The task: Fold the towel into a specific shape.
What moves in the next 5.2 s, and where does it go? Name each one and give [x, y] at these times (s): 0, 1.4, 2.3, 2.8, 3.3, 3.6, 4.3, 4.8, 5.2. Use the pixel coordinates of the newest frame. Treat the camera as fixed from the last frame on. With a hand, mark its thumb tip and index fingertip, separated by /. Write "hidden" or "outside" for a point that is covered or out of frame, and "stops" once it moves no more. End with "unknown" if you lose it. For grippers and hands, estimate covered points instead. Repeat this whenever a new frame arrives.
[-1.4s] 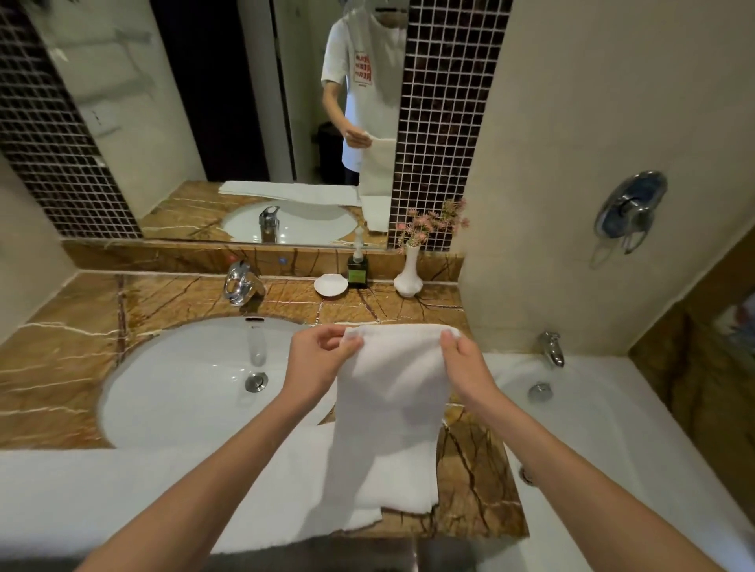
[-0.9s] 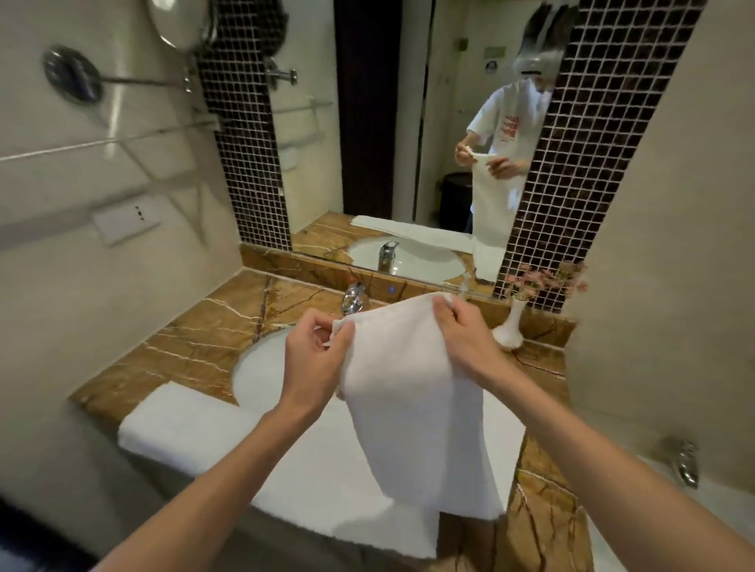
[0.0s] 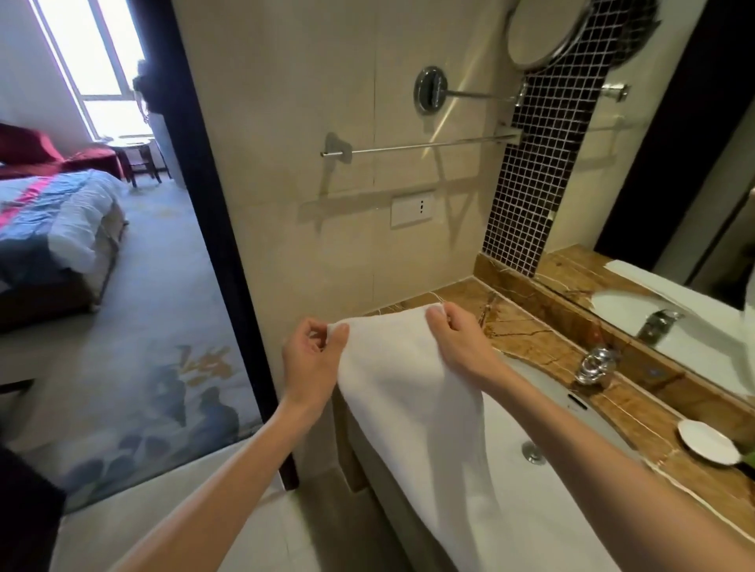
white hand towel: [454, 489] [411, 440] [402, 434] [406, 424] [423, 421] [421, 422] [418, 417] [420, 421] [436, 441]
left hand: [343, 324]/[337, 334] [337, 385]/[336, 390] [333, 376]/[341, 378] [349, 356]/[352, 365] [374, 336]/[373, 345] [367, 341]/[365, 347] [363, 338]/[358, 330] [393, 357]/[386, 339] [416, 391]/[411, 370]
right hand: [430, 306]/[431, 327] [385, 349]/[389, 357] [380, 348]/[382, 351] [402, 343]/[401, 350] [426, 325]/[424, 332] [417, 327]/[417, 336] [406, 329]/[412, 331] [400, 352]/[398, 336] [429, 385]/[426, 379]

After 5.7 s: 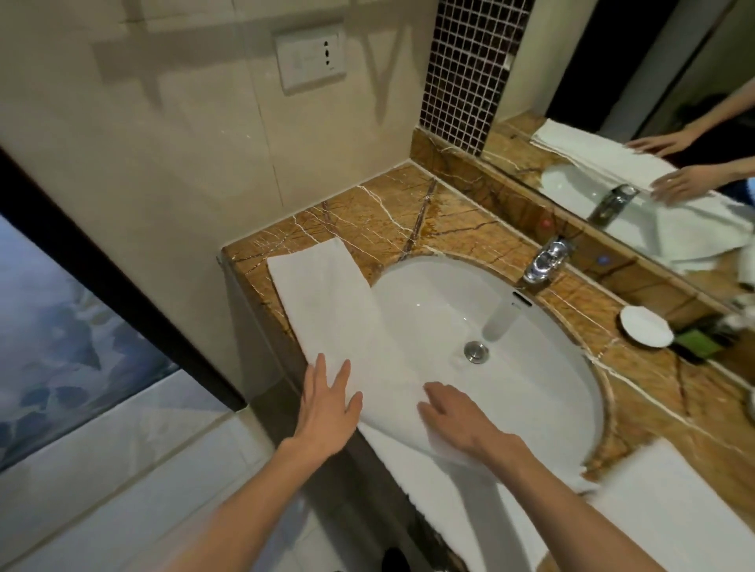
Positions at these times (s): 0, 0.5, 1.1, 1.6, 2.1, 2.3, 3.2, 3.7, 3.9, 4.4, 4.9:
white hand towel: [395, 395] [394, 390] [391, 377] [396, 362] [389, 364] [393, 366] [394, 375] [384, 385] [383, 388] [386, 397] [386, 398]
left hand: [359, 389]/[343, 357] [349, 401]/[326, 378] [352, 392]/[350, 386] [381, 380]/[369, 364] [387, 390]/[340, 341] [397, 395]/[348, 338] [437, 467]/[391, 387] [425, 469]/[387, 420] [444, 488]/[429, 447] [473, 529]/[459, 492] outside/[476, 522]
right hand: [423, 403]/[436, 411] [435, 447]/[452, 402] [462, 412]/[457, 401] [451, 363]/[436, 354] [440, 365]/[439, 366] [444, 371]/[439, 374] [483, 429]/[457, 404] [498, 458]/[477, 421] [508, 468]/[481, 433] [537, 477]/[515, 459] [557, 512]/[533, 493]

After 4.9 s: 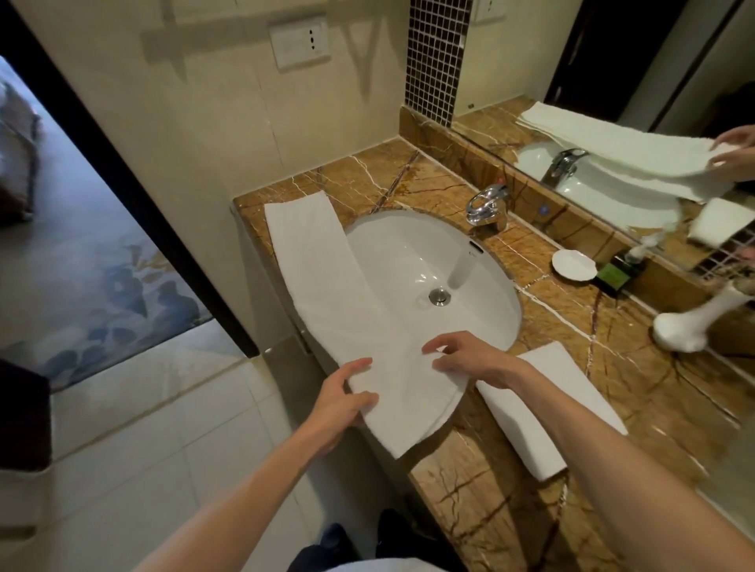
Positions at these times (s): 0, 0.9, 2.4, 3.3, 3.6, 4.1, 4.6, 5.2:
white hand towel: [352, 321] [352, 326] [332, 292] stops
white hand towel: [554, 403] [554, 403] [532, 410] [519, 418] [512, 418] [479, 435] [480, 437] [477, 441]
left hand: [377, 397]/[371, 363] [392, 407]/[385, 368] [551, 354]/[553, 354] [526, 369]/[529, 365] [480, 374]/[483, 374] [401, 423]/[420, 422] [416, 448]/[451, 431] [448, 438]/[478, 407]
right hand: [433, 361]/[420, 352] [428, 394]/[414, 367] [607, 434]/[616, 412] [558, 472]/[557, 443] [511, 478]/[513, 451] [436, 519]/[438, 489] [434, 492]/[457, 465] [471, 469]/[483, 453]

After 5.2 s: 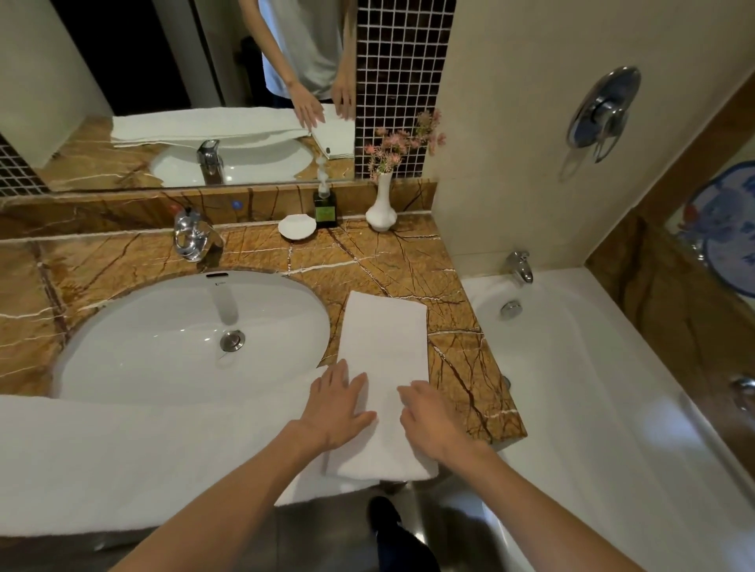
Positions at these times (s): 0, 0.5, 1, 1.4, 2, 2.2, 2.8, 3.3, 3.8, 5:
white hand towel: [382, 387] [383, 391] [384, 376] [386, 370] [378, 366] [358, 369] [224, 484] outside outside [81, 460]
left hand: [375, 408]/[363, 369] [372, 320]/[350, 303] [370, 284]/[368, 294] [358, 279]/[359, 296] [332, 274]/[338, 291] [270, 271]/[278, 295] outside outside outside outside
right hand: [405, 403]/[397, 387] [412, 334]/[412, 312] [419, 315]/[421, 303] [409, 301]/[403, 296] [391, 271]/[388, 277] [337, 245]/[336, 264] [73, 374]/[67, 380] outside outside outside

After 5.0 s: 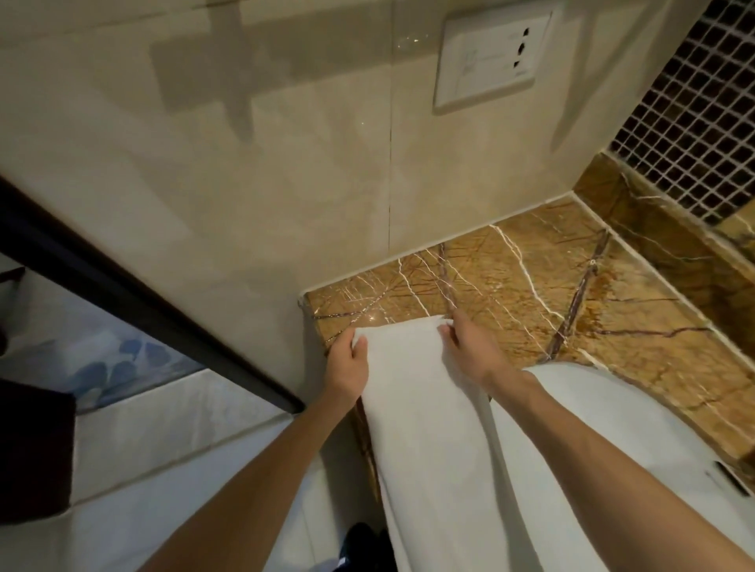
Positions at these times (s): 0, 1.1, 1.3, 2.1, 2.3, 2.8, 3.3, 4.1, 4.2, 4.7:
white hand towel: [454, 507] [460, 520] [457, 526] outside outside outside outside outside outside outside
left hand: [363, 337]/[357, 332] [408, 390]/[394, 349] [408, 396]/[396, 352] [425, 560]/[419, 528] [425, 571]/[406, 555] outside outside outside outside outside
right hand: [441, 323]/[446, 329] [424, 367]/[427, 332] [422, 377]/[425, 342] outside outside/[535, 571] outside outside outside outside outside

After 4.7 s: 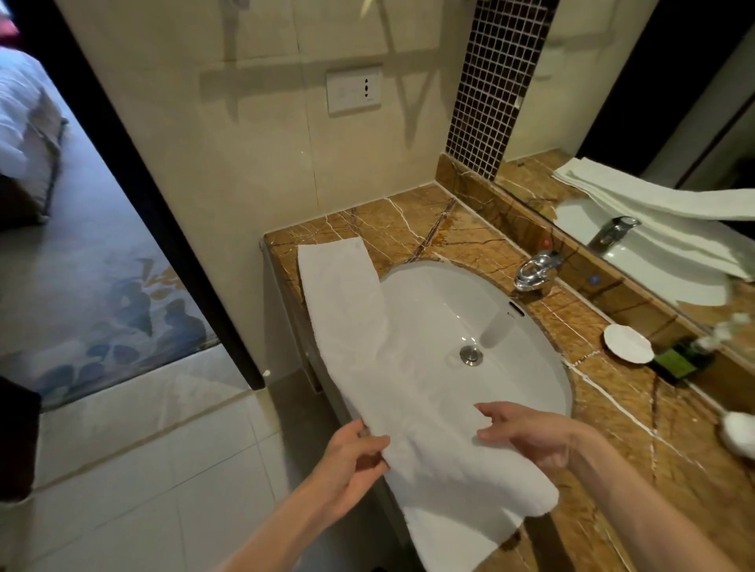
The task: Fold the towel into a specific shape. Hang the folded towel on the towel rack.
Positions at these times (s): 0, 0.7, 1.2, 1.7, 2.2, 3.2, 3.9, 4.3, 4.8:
white hand towel: [389, 383] [394, 405] [392, 408] [392, 406] [390, 398] [366, 360] [369, 307] [350, 199] outside
left hand: [396, 448]/[400, 418] [427, 513]/[413, 461] [409, 527]/[367, 479] [439, 515]/[430, 463] [447, 499]/[437, 450] [334, 359]/[321, 346] [341, 302]/[348, 291] [312, 172]/[318, 164] outside
right hand: [476, 441]/[458, 424] [503, 490]/[485, 481] [499, 500]/[506, 493] [453, 503]/[453, 451] [466, 471]/[458, 441] [390, 344]/[399, 332] [388, 283]/[384, 293] [375, 158]/[371, 171] outside

